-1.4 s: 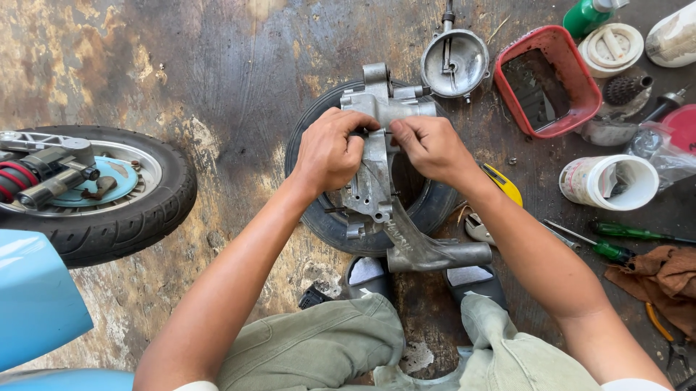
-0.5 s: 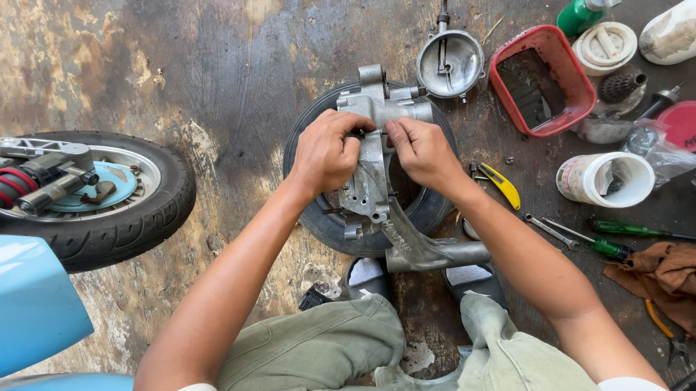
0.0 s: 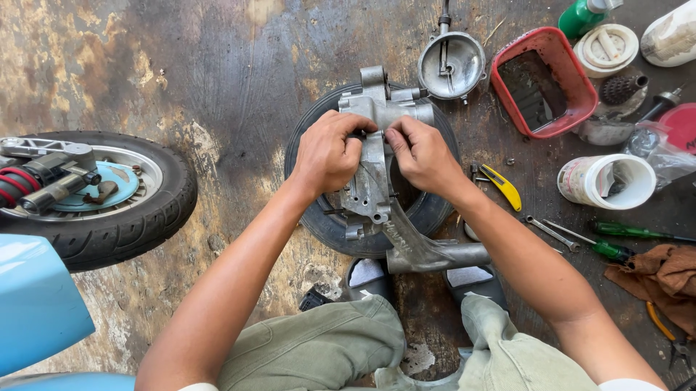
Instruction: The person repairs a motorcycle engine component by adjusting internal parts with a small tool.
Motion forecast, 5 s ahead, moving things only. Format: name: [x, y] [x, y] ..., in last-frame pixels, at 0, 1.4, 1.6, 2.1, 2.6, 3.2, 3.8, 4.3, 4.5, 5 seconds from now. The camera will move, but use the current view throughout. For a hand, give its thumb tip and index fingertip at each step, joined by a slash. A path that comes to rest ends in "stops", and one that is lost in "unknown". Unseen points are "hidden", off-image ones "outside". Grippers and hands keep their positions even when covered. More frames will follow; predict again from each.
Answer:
grey metal engine crankcase: [374, 174] [365, 161] [360, 155] [351, 157] [361, 167] [364, 169] [365, 170] [372, 167] stops
small metal nut: [385, 134] hidden hidden hidden hidden hidden hidden [498, 151] [487, 153] [432, 153]
left hand: [350, 139]/[373, 130] [389, 166]/[360, 132] [370, 175]/[349, 132] [373, 163]/[345, 130] [373, 163]/[349, 134] [376, 164]/[351, 135] [378, 164]/[353, 136] [369, 163]/[381, 130] [374, 163]/[392, 142] [428, 170]/[432, 150]
right hand: [390, 133]/[387, 141] [446, 166]/[434, 166] [426, 196]/[425, 189] [430, 211]/[433, 202] [407, 190]/[411, 191] [405, 195]/[405, 193] [407, 202]/[412, 195] [511, 132]/[504, 136] [504, 133]/[499, 135] [447, 135]/[441, 136]

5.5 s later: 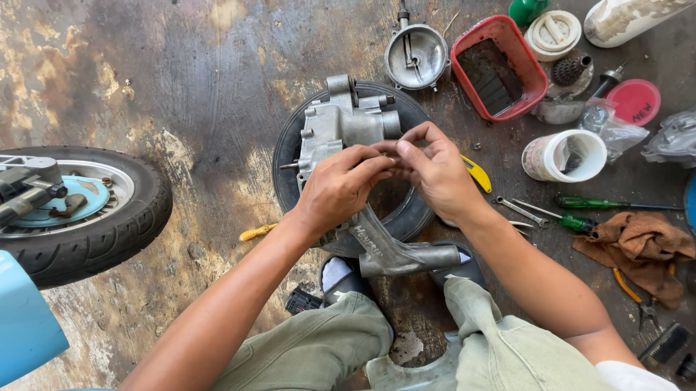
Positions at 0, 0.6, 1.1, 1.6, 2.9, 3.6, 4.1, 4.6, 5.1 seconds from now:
grey metal engine crankcase: [348, 174] [348, 174] [348, 174] [348, 174] [354, 182] [350, 187] stops
small metal nut: [396, 159] [390, 154] [391, 156] [394, 160] [396, 182] [364, 212] stops
left hand: [385, 167]/[391, 163] [379, 165]/[388, 160] [379, 167]/[390, 164] [379, 167]/[391, 167] [357, 194]/[355, 183] [353, 231]/[361, 167] stops
right hand: [404, 144]/[405, 140] [401, 150]/[395, 144] [402, 156]/[395, 148] [405, 159]/[397, 152] [405, 188]/[401, 170] [369, 221]/[369, 208] [368, 221]/[369, 211] [374, 217]/[371, 212] [367, 212]/[369, 217]

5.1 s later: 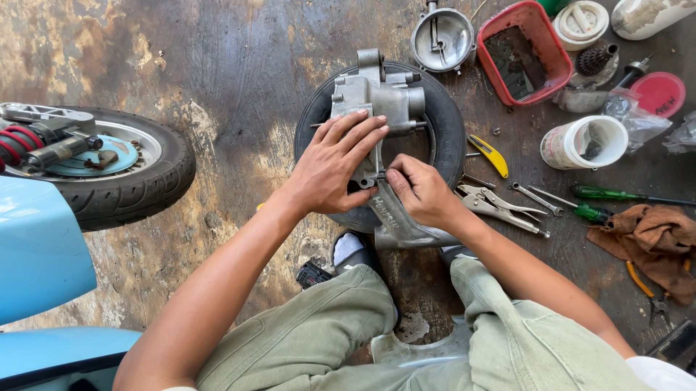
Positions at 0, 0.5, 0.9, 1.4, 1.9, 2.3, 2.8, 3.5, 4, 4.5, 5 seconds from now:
right hand: [389, 173]/[390, 181] [390, 166]/[395, 190] [393, 169]/[398, 194] [389, 172]/[394, 190] [393, 172]/[394, 184] [389, 173]/[391, 185] [388, 172]/[390, 192] [386, 170]/[386, 181] [387, 171]/[387, 188] [388, 178]/[384, 175] [382, 174]/[383, 180]

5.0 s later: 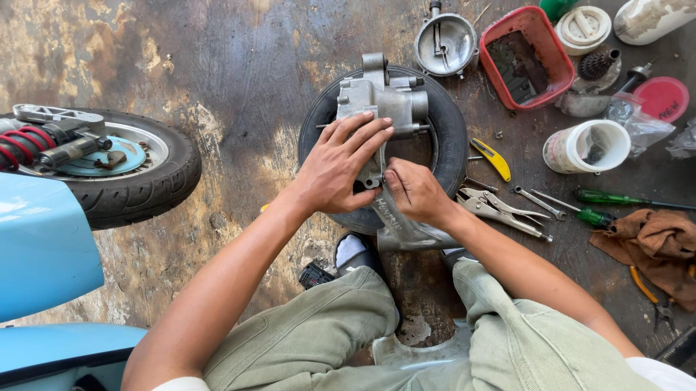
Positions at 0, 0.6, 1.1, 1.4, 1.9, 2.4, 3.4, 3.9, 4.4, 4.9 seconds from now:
grey metal engine crankcase: [376, 152] [380, 150] [391, 156] [384, 155] [376, 156] stops
small metal nut: [499, 135] [499, 135] [505, 146] [482, 141] [402, 124] [381, 114] stops
left hand: [377, 193]/[392, 128] [387, 199]/[394, 132] [387, 171]/[394, 123] [375, 153]/[384, 114] [378, 154]/[373, 108] stops
right hand: [387, 174]/[387, 181] [440, 145]/[427, 160] [503, 148]/[507, 140] [488, 137]/[482, 127] [404, 137]/[406, 122] [385, 123]/[382, 115] [394, 123]/[391, 118] [393, 108]/[391, 132] [393, 107]/[392, 144] [393, 124]/[387, 121]

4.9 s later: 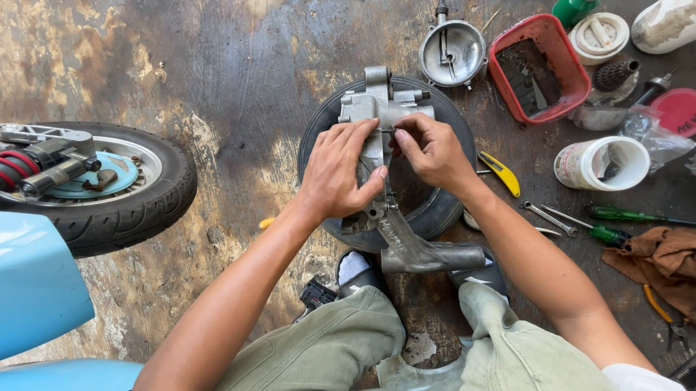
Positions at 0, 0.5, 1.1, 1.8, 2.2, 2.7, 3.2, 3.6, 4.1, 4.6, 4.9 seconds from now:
grey metal engine crankcase: [378, 172] [378, 171] [379, 171] [379, 174] [379, 174] [381, 175] [379, 176] [380, 171] [390, 179] stops
Y-shaped socket wrench: [481, 178] [481, 178] [481, 178] [481, 178] [481, 178] [481, 178] [481, 178] [481, 178] [481, 178] [481, 178] [490, 190]
small metal nut: [393, 130] [393, 130] [392, 131] [393, 134] [392, 134] [393, 135] [390, 136] [397, 138] [407, 139] stops
left hand: [383, 172]/[376, 120] [382, 173]/[376, 120] [383, 173]/[377, 120] [383, 174]/[376, 121] [383, 174]/[377, 122] [384, 176]/[378, 123] [385, 176]/[375, 122] [386, 175]/[379, 123] [398, 172]/[389, 126] [399, 163]/[389, 123] [396, 161]/[387, 127]
right hand: [401, 135]/[394, 131] [400, 124]/[396, 148] [400, 125]/[399, 146] [399, 127]/[399, 145] [397, 131]/[398, 145] [397, 128]/[395, 138] [394, 134]/[394, 138] [418, 124]/[409, 134] [496, 180]/[494, 170] [482, 201]/[480, 188] [483, 211]/[487, 202]

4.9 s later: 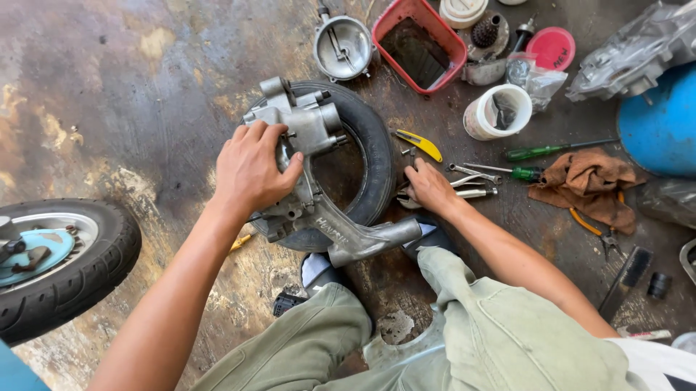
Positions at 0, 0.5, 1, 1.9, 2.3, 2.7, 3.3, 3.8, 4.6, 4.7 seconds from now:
grey metal engine crankcase: [300, 174] [297, 180] [298, 192] [297, 173] stops
Y-shaped socket wrench: [407, 165] [422, 148] [340, 122] [331, 98] [329, 106] [328, 114] stops
left hand: [298, 157]/[283, 129] [299, 157]/[287, 136] [295, 140]/[297, 141] [287, 124]/[303, 133] [288, 122]/[302, 135] [286, 121]/[302, 134] [286, 121]/[303, 133] [296, 126]/[305, 142] [287, 116]/[305, 137] [286, 115]/[305, 137]
right hand: [413, 186]/[413, 177] [430, 155]/[426, 141] [362, 121]/[351, 111] [347, 101]/[345, 89] [345, 106]/[346, 98] [344, 120]/[336, 108] [361, 117]/[345, 87] [351, 104]/[357, 98] [358, 125]/[334, 88] [353, 136]/[334, 100]

